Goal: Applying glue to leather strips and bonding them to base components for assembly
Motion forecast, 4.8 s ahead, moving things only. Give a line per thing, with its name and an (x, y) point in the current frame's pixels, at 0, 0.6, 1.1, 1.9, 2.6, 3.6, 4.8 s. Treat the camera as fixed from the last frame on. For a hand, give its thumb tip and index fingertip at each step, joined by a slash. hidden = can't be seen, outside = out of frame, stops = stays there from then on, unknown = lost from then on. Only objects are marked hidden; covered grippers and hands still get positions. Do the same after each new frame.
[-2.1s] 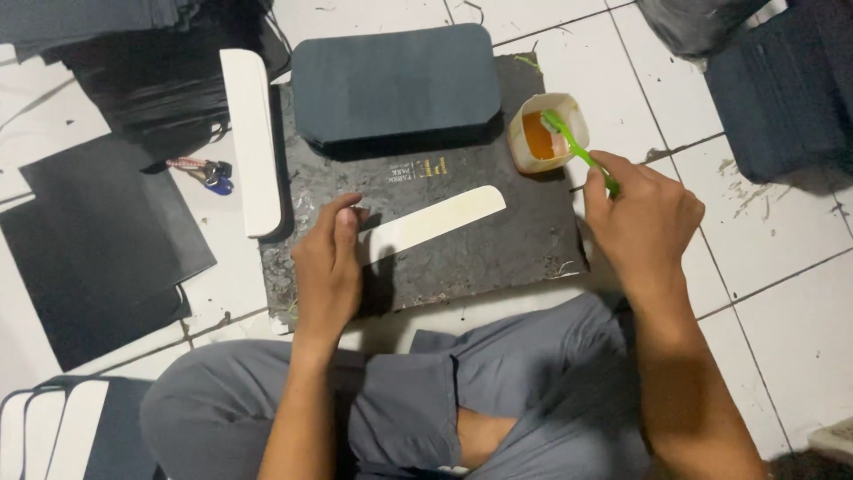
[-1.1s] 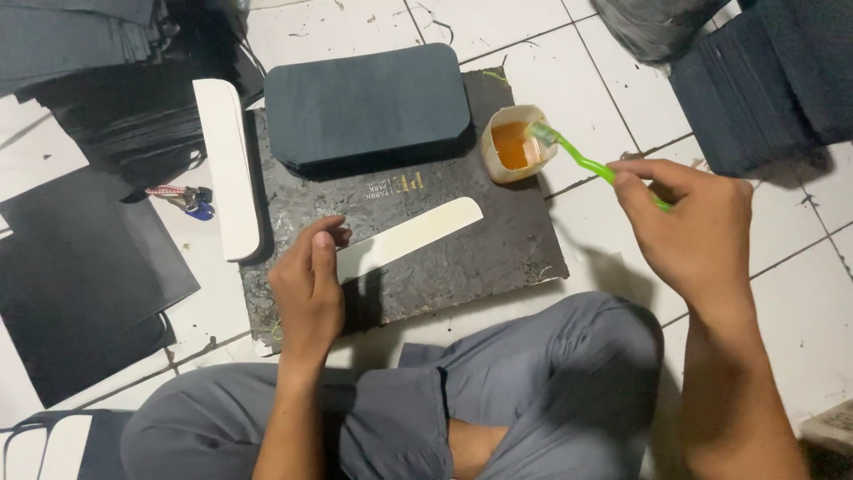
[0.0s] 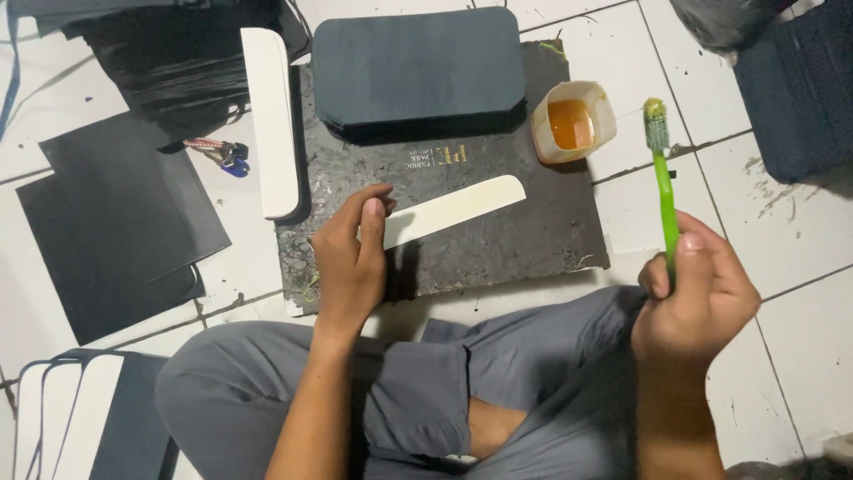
green toothbrush: (665, 193) (620, 201) (691, 209) (478, 241) (412, 262) (438, 272) (477, 241)
left hand: (377, 203)/(388, 189) (373, 203)/(384, 188) (371, 204)/(384, 188) (221, 216)/(278, 194) (192, 219)/(254, 196) (189, 219)/(245, 195) (200, 216)/(254, 196)
right hand: (689, 240)/(667, 221) (638, 227)/(643, 206) (710, 262)/(688, 233) (496, 275)/(488, 257) (431, 291)/(421, 277) (463, 306)/(453, 290) (496, 268)/(493, 251)

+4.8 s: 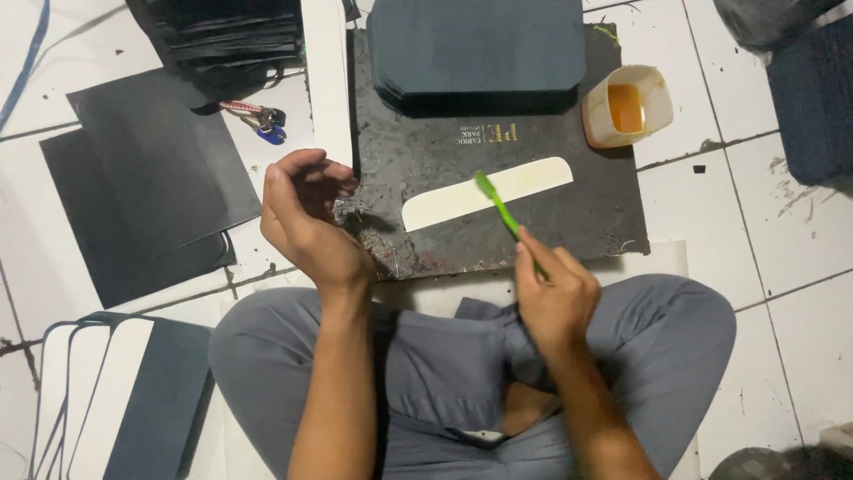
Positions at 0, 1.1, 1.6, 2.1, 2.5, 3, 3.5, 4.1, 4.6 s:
green toothbrush: (510, 223) (573, 238) (647, 178) (640, 174) stops
white rounded strip: (486, 192) (486, 192) (486, 192) (486, 192) (486, 192) (495, 187) (498, 162) (368, 29) (373, 26)
left hand: (268, 167)/(317, 153) (362, 160)/(373, 152) (394, 202)/(388, 191) (396, 211)/(394, 212) (386, 223)/(397, 223) (397, 207)/(408, 208) (392, 187)/(379, 180) (282, 155)/(274, 156) (285, 153)/(278, 153)
right hand: (528, 250)/(526, 233) (586, 262)/(588, 245) (646, 208)/(655, 189) (614, 209)/(609, 197) (575, 198)/(570, 183) (578, 195)/(572, 181) (582, 186)/(589, 174) (480, 97)/(480, 76) (484, 90)/(478, 85)

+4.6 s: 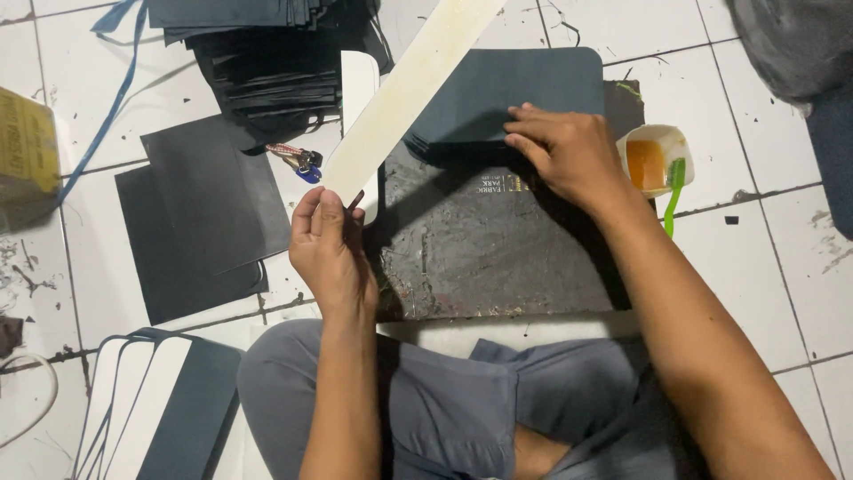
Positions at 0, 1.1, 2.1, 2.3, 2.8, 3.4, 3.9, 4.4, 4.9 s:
white rounded strip: (411, 83) (427, 93) (580, 166) (590, 186) (586, 158) (571, 146) (540, 202) (543, 210) (525, 230)
dark blue-grey rounded panel: (504, 97) (511, 241) stops
left hand: (325, 192)/(319, 191) (337, 194)/(328, 192) (470, 234)/(456, 215) (510, 256)/(493, 227) (520, 262)/(500, 233) (533, 267)/(507, 237) (475, 221)/(479, 218) (433, 213)/(433, 197) (429, 242)/(428, 236)
right hand: (513, 136)/(508, 131) (514, 284)/(512, 278) (537, 271)/(548, 249) (550, 268)/(564, 233) (540, 272)/(568, 243) (557, 268)/(558, 271) (643, 276)/(649, 272) (655, 246)/(658, 244) (619, 250)/(624, 249)

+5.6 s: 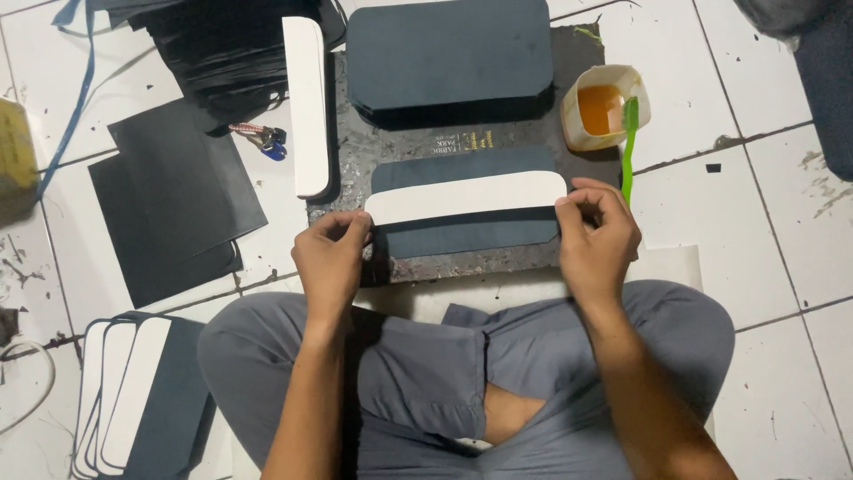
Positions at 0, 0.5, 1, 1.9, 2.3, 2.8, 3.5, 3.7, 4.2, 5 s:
white rounded strip: (467, 196) (466, 199) (464, 194) (455, 183) (453, 181) (454, 184) stops
left hand: (368, 221)/(368, 219) (365, 222)/(366, 221) (370, 219)/(362, 204) (370, 208)/(363, 195) (371, 209)/(355, 196) (373, 213)/(357, 212) (372, 215)/(356, 217) (371, 216)/(355, 219) (371, 214)/(360, 220) (369, 217)/(361, 223)
right hand: (564, 201)/(568, 203) (566, 205)/(567, 207) (561, 201)/(557, 205) (546, 191)/(549, 198) (546, 193)/(549, 200) (547, 193)/(550, 201) (546, 194)/(548, 202) (547, 194)/(549, 203) (545, 200)/(550, 206) (543, 201)/(549, 207)

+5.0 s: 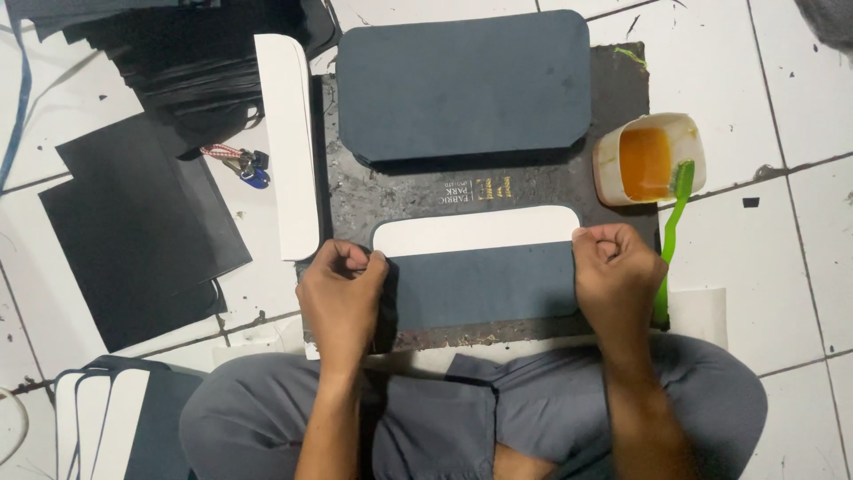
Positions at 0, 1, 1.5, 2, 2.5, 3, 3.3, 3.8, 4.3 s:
white rounded strip: (476, 231) (474, 230) (477, 223) (478, 221) (478, 222) (495, 218) stops
left hand: (378, 261)/(369, 268) (377, 260)/(368, 268) (379, 254)/(370, 262) (377, 255)/(369, 259) (378, 254)/(370, 258) (375, 261)/(377, 264) (471, 263)/(459, 210) (477, 262)/(441, 201) (467, 266)/(403, 216)
right hand: (580, 237)/(586, 245) (581, 234)/(585, 241) (584, 227)/(589, 235) (587, 227)/(591, 233) (586, 224)/(592, 234) (617, 235)/(624, 252) (470, 281)/(471, 218) (524, 254)/(529, 197) (567, 245)/(594, 198)

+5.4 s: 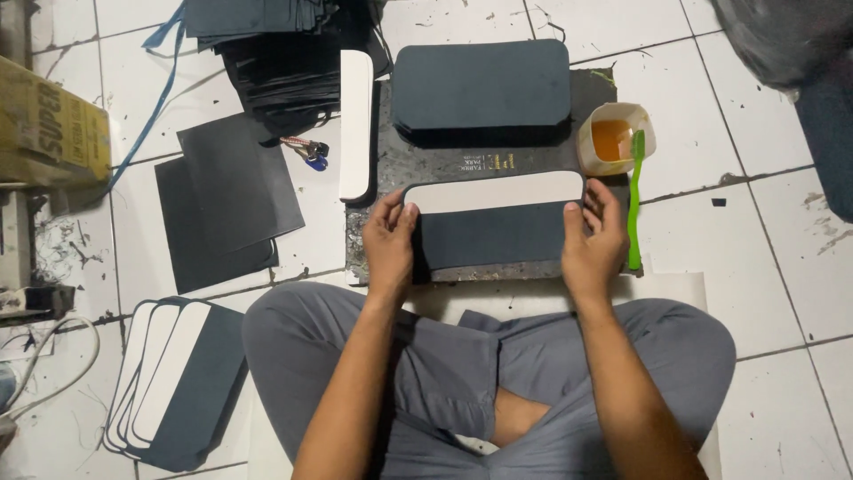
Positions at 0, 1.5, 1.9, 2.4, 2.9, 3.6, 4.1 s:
white rounded strip: (493, 192) (491, 171) (360, 208) (106, 394) (121, 385) stops
dark blue-grey rounded panel: (494, 221) (495, 204) (375, 244) (147, 395) stops
left hand: (409, 208)/(405, 191) (408, 201)/(401, 186) (273, 288)/(278, 266) outside (221, 328)/(220, 320) (343, 171)/(313, 152) (349, 168)/(327, 146)
right hand: (568, 207)/(592, 184) (586, 188)/(589, 173) (473, 215)/(475, 171) (149, 319)/(120, 278) (338, 325)/(322, 301) (476, 223)/(466, 218) (480, 219)/(469, 215)

